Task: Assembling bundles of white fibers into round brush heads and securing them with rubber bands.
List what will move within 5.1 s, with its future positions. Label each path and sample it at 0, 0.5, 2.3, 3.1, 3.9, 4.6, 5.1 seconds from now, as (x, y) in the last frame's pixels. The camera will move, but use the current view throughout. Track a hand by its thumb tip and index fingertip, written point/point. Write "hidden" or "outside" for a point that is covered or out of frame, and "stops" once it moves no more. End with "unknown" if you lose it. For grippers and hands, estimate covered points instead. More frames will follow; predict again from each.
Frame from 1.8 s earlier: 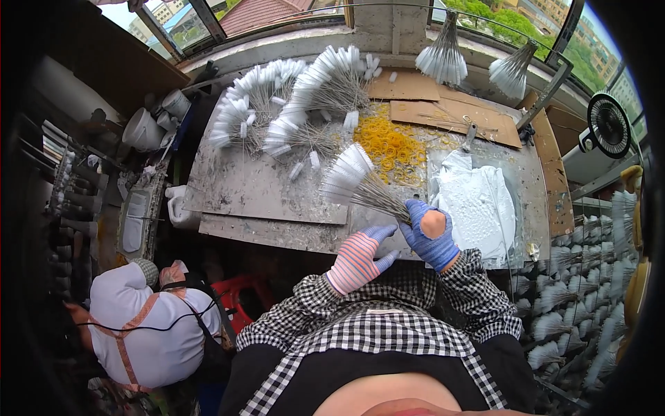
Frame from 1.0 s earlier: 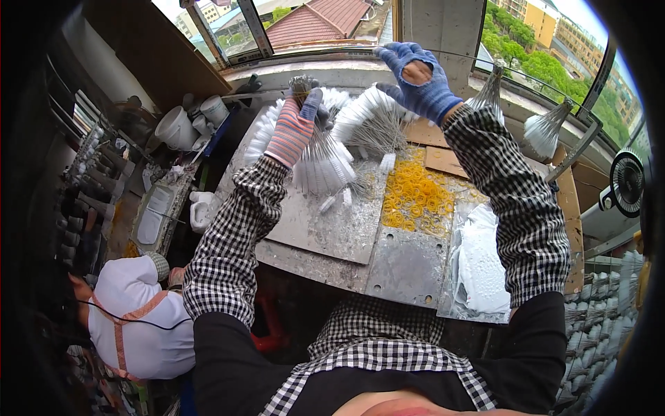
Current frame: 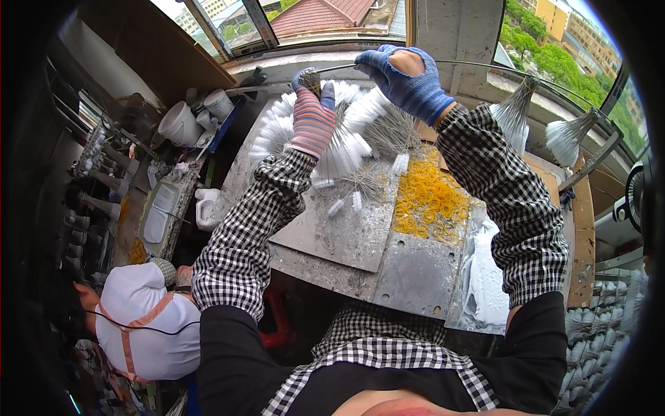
bundle of white wire-stem brushes: (337, 140) (383, 118) (525, 116) (525, 116) hidden hidden hidden
bundle of white wire-stem brushes: (351, 185) (351, 185) (351, 185) (332, 183) (408, 280) (433, 291) (417, 281)
long thin metal rod: (462, 62) (508, 63) hidden hidden hidden hidden hidden
left hand: (330, 84)/(304, 78) (393, 69)/(387, 65) (376, 232)/(398, 211) (348, 198)/(351, 195) (430, 245)/(437, 229) (449, 261)/(443, 220) (423, 255)/(443, 251)
right hand: (361, 68)/(363, 61) (430, 63)/(422, 39) unknown

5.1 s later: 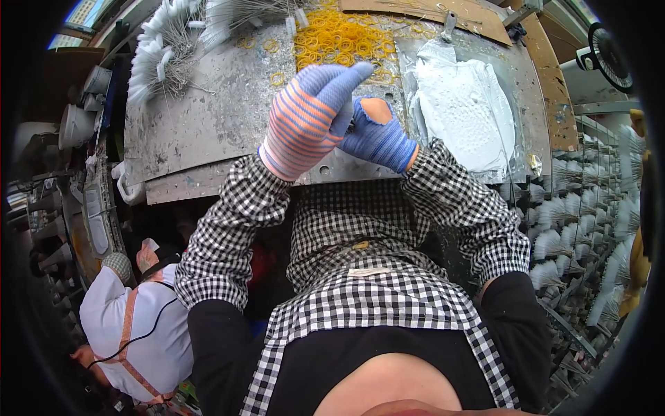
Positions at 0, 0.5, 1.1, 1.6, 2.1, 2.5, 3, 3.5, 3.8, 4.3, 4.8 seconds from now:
bundle of white wire-stem brushes: (348, 125) (358, 124) (370, 123) (382, 134) (393, 145) hidden hidden hidden hidden hidden hidden
left hand: (347, 90)/(373, 74) (376, 99)/(398, 85) (368, 96)/(386, 91) (386, 110)/(404, 105) (412, 123)/(425, 114) (528, 114)/(534, 115) (521, 111)/(530, 113) (513, 107)/(524, 110) (518, 113)/(526, 115) (513, 125)/(519, 122) (522, 120)/(530, 117)
right hand: (328, 127)/(334, 111) (332, 141)/(335, 122) (340, 128)/(350, 110) (340, 139)/(345, 112) (356, 153)/(362, 128) (451, 117)/(460, 106) (449, 121)/(449, 105) (447, 117)/(450, 102) (446, 119)/(455, 101) (441, 125)/(455, 100) (449, 121)/(462, 103)

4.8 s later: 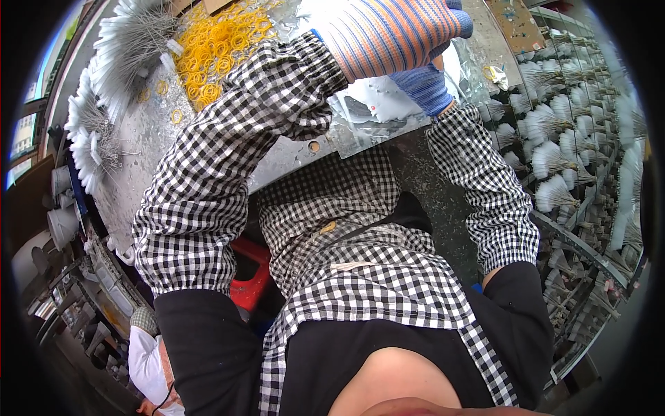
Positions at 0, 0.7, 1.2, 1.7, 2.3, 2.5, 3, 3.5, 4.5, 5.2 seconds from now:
bundle of white wire-stem brushes: hidden (234, 103) (182, 135) (176, 110) (220, 123) (235, 130) (214, 108) (244, 130) (184, 175) (194, 173)
yellow rubber band: hidden hidden hidden (200, 69) (271, 47) (239, 37) (166, 107) hidden hidden (132, 182)
left hand: (443, 39)/(454, 30) (276, 102)/(280, 95) (226, 137)/(224, 137) (199, 72)/(199, 73) (272, 115)/(279, 89) (266, 101)/(272, 86) (229, 115)/(240, 89) (262, 143)/(265, 129) (213, 174)/(199, 159) (145, 171)/(169, 154)
right hand: (372, 70)/(381, 44) (285, 106)/(272, 71) (243, 63)/(241, 60) (214, 45)/(209, 61) (240, 41)/(245, 16) (232, 65)/(199, 43) (237, 322)/(152, 355) (369, 387)/(392, 381) (323, 308)/(359, 233) (323, 150)/(305, 123)

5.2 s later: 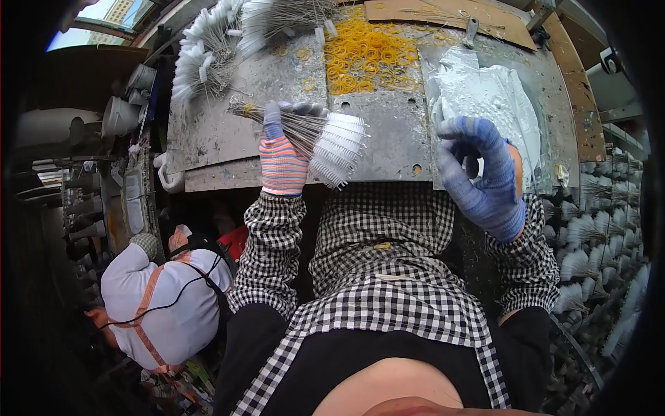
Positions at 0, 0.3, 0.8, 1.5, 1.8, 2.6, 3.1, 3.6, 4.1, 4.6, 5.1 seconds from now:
bundle of white wire-stem brushes: (306, 133) (360, 102) (457, 93) (523, 114) (517, 116) (505, 114) (511, 118) (488, 112) (513, 126) (512, 125) (393, 79)
yellow rubber band: (247, 108) (324, 44) (435, 67) (536, 119) (526, 120) (523, 122) (520, 123) (523, 128) (526, 134) (526, 134) hidden
left hand: (265, 107)/(293, 106) (354, 62)/(364, 73) (485, 46)/(479, 56) (526, 110)/(543, 108) (516, 115)/(530, 114) (525, 109)/(542, 106) (508, 117)/(525, 116) (522, 101)/(539, 97) (512, 118)/(521, 117) (515, 115)/(525, 115) (354, 72)/(387, 65)
right hand: (444, 159)/(445, 134) (427, 136)/(428, 126) (454, 120)/(469, 101) (496, 112)/(497, 98) (488, 113)/(487, 99) (488, 119)/(492, 103) (486, 114)/(489, 101) (486, 116)/(491, 104) (484, 120)/(489, 104) (482, 125)/(484, 116) (528, 176)/(535, 164)

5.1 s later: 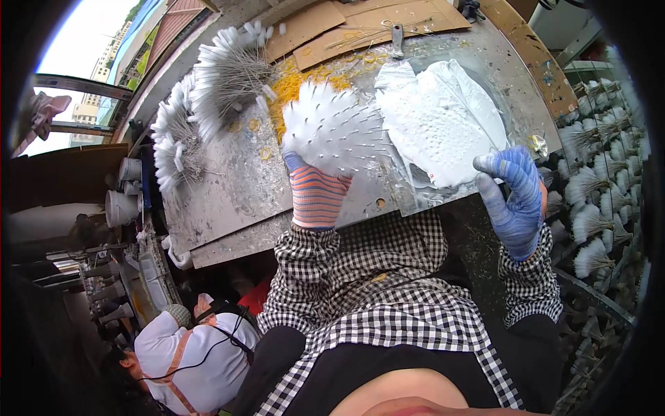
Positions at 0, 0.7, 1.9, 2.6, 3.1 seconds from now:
bundle of white wire-stem brushes: (332, 127) (337, 171) (340, 158) (364, 123) (379, 99)
yellow rubber band: hidden hidden (297, 115) (328, 66) hidden
left hand: (295, 135)/(326, 115) (327, 189)/(338, 180) (352, 174)/(330, 123) (369, 131)/(360, 96) (378, 100)/(375, 91)
right hand: (482, 174)/(483, 160) (422, 216)/(422, 205) (387, 200)/(382, 191) (392, 163)/(404, 140) (394, 130)/(404, 106)

